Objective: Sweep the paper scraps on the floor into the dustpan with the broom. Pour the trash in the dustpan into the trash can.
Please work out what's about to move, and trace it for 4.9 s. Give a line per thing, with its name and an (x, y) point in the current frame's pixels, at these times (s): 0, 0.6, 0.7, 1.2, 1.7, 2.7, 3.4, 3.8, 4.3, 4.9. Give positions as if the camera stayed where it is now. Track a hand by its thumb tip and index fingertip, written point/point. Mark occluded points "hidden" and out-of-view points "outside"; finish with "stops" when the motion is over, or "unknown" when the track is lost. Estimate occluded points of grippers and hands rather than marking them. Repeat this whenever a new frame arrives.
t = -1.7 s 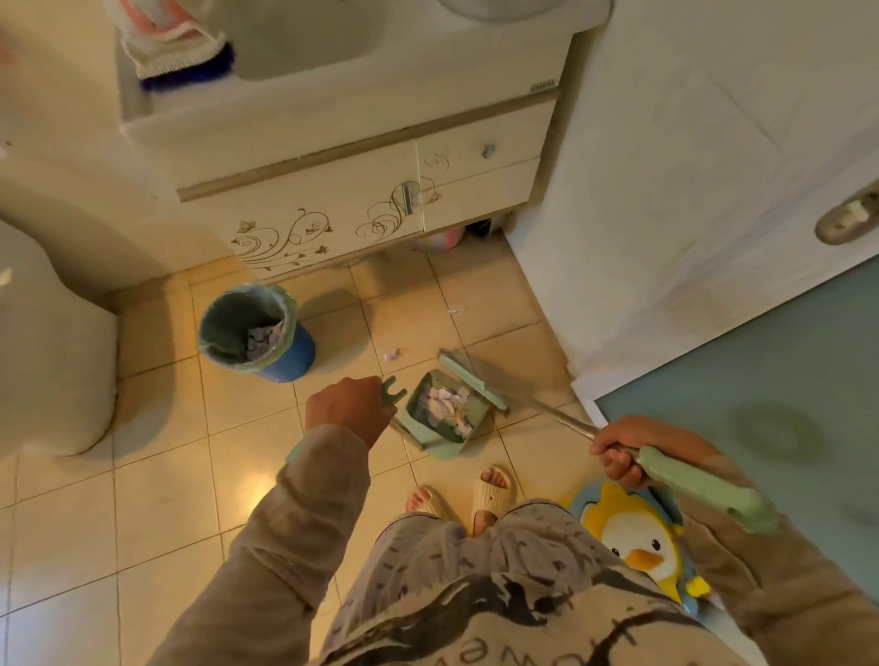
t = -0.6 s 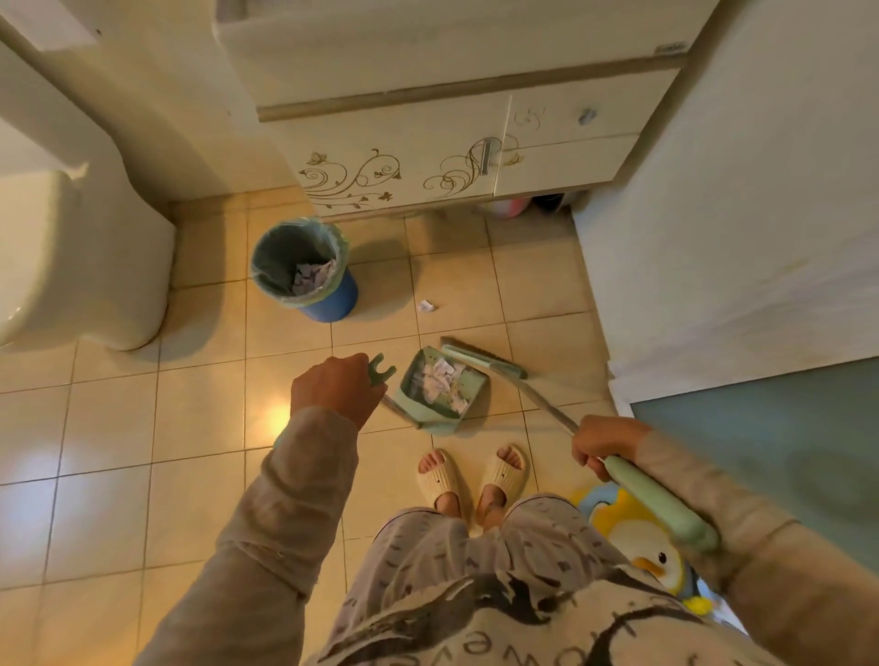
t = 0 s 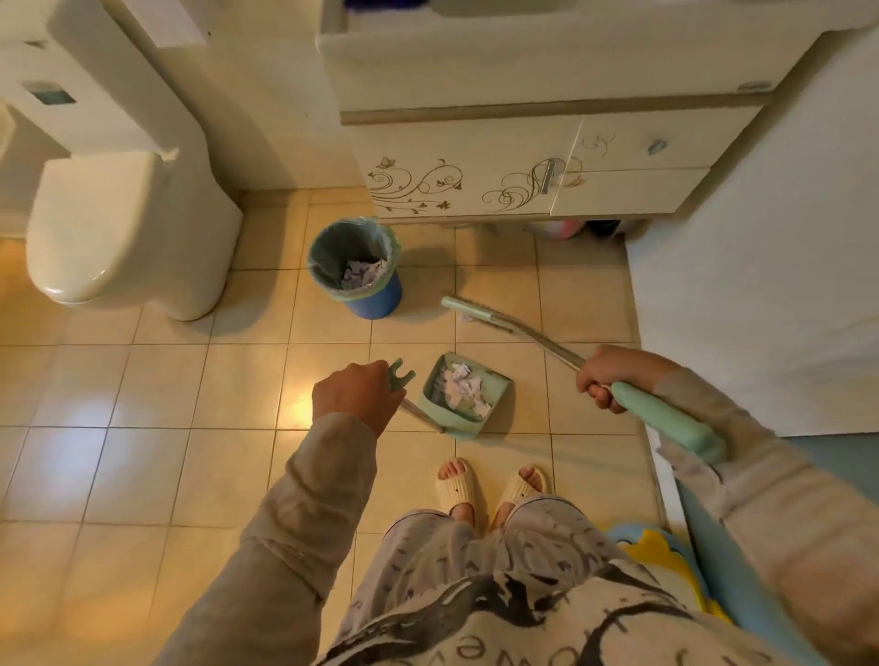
green broom with metal handle: (566, 356) (520, 382) (525, 391) (548, 373) (607, 345) (557, 339) (564, 335) (532, 346) (517, 377) (522, 376)
green long-handled dustpan: (455, 400) (423, 390) (424, 385) (420, 382) (453, 377) (446, 405) (447, 431) (439, 435) (319, 416) (297, 297)
pile of paper scraps: (463, 387) (431, 381) (432, 380) (430, 376) (462, 371) (448, 391) (446, 415) (438, 419) (308, 392) (297, 264)
small crumpled paper scrap: (468, 319) (450, 341) (441, 356) (439, 339) (455, 354) hidden hidden hidden hidden hidden
left hand: (398, 378)/(382, 375) (378, 365)/(364, 366) (375, 356)/(361, 356) (378, 350)/(365, 349) (397, 364)/(376, 360) (400, 426)/(383, 431) (387, 437)/(369, 445) (351, 457)/(335, 451) (287, 481)/(281, 485) (340, 427)/(318, 395)
right hand: (584, 388)/(591, 389) (547, 422)/(541, 431) (552, 430)/(550, 432) (570, 406)/(578, 398) (644, 366)/(651, 357) (591, 360)/(592, 358) (596, 339)/(607, 330) (566, 364)/(566, 366) (536, 397)/(540, 396) (540, 392)/(553, 398)

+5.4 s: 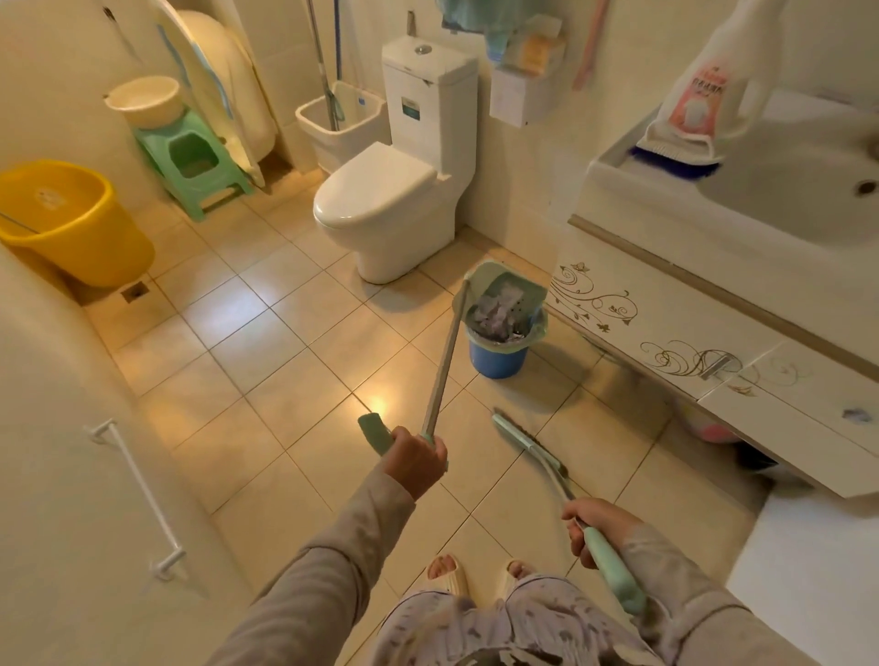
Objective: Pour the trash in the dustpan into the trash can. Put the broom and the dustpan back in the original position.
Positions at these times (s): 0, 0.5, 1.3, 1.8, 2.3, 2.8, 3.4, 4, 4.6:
green broom with metal handle: (562, 489) (570, 491) (568, 490) (573, 485) (569, 491) (569, 489) (560, 481) (535, 459) (478, 459)
green long-handled dustpan: (489, 295) (496, 301) (504, 281) (500, 294) (497, 285) (492, 286) (411, 357) (396, 483) (359, 491)
pile of paper scraps: (500, 313) (511, 321) (511, 325) (504, 333) stops
left hand: (421, 449)/(438, 422) (395, 486)/(413, 455) (400, 420)/(411, 399) (399, 425)/(406, 409) (383, 422)/(403, 401) (379, 415)/(392, 395) (388, 400)/(375, 400) (349, 485)/(331, 486) (288, 532)/(283, 535)
right hand: (569, 520)/(574, 529) (579, 527)/(584, 536) (573, 524)/(579, 528) (578, 522)/(586, 526) (573, 530)/(578, 533) (575, 527)/(585, 526) (565, 519)/(571, 519) (534, 488)/(537, 482) (483, 463)/(477, 458)

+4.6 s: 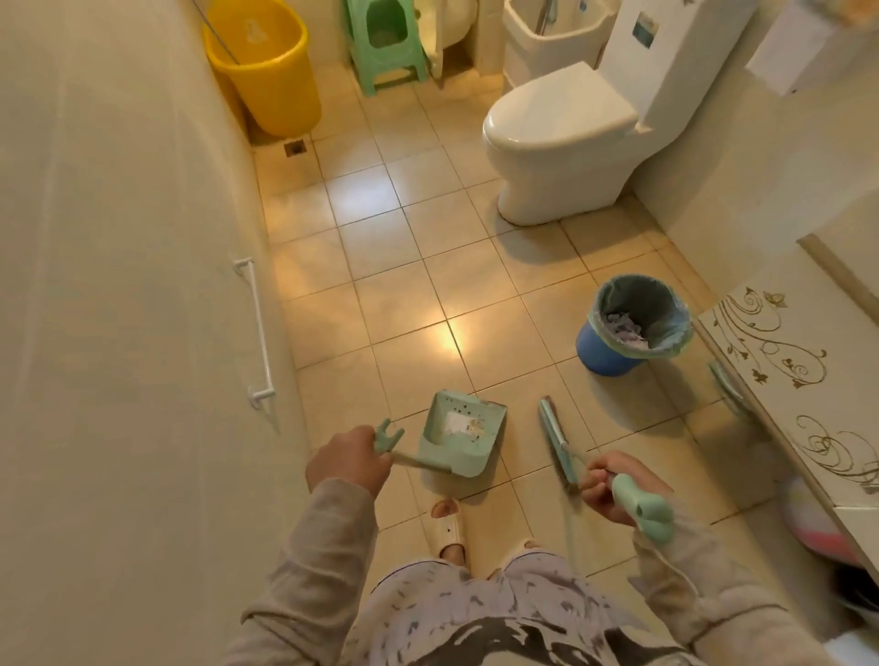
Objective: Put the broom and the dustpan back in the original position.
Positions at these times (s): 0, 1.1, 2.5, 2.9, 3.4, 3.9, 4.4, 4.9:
green broom with metal handle: (584, 467) (527, 258) (410, 17) outside outside outside outside outside
green long-handled dustpan: (456, 438) (390, 237) (312, 40) outside outside outside outside outside
left hand: (383, 443)/(377, 442) (332, 267)/(325, 278) (266, 39)/(261, 50) outside outside outside outside outside
right hand: (587, 472)/(585, 466) (537, 276)/(538, 259) (417, 30)/(416, 11) (398, 10)/outside outside outside outside outside

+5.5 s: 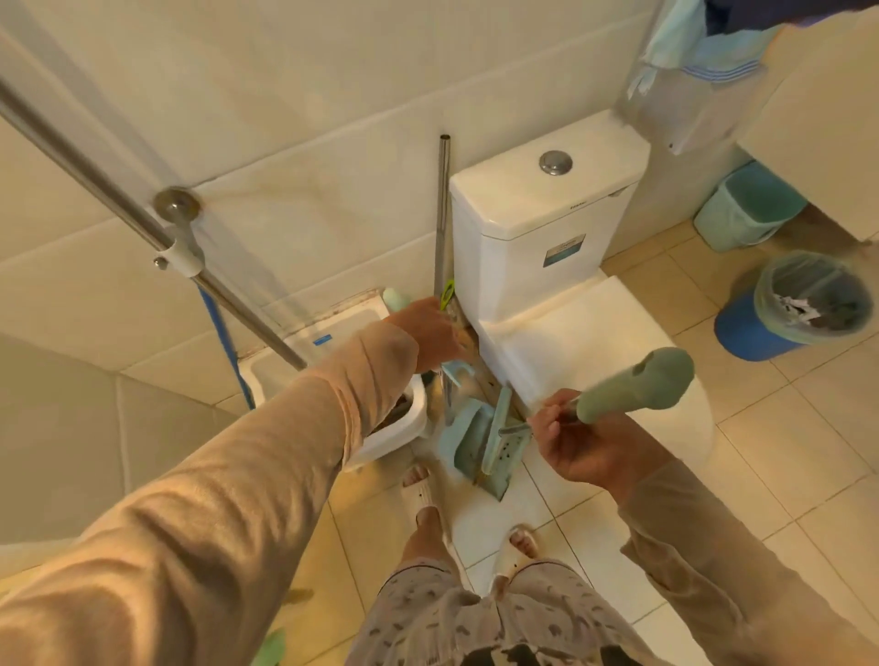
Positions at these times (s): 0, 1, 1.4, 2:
green broom with metal handle: (549, 419) (480, 295) (460, 229) (438, 198)
green long-handled dustpan: (474, 439) (437, 320) (440, 308) (427, 301)
left hand: (438, 357)/(459, 352) (411, 232)/(417, 235) (394, 221)/(403, 224) (397, 198)/(407, 191)
right hand: (540, 399)/(561, 401) (469, 280)/(471, 282) (446, 217)/(449, 217) (440, 156)/(435, 176)

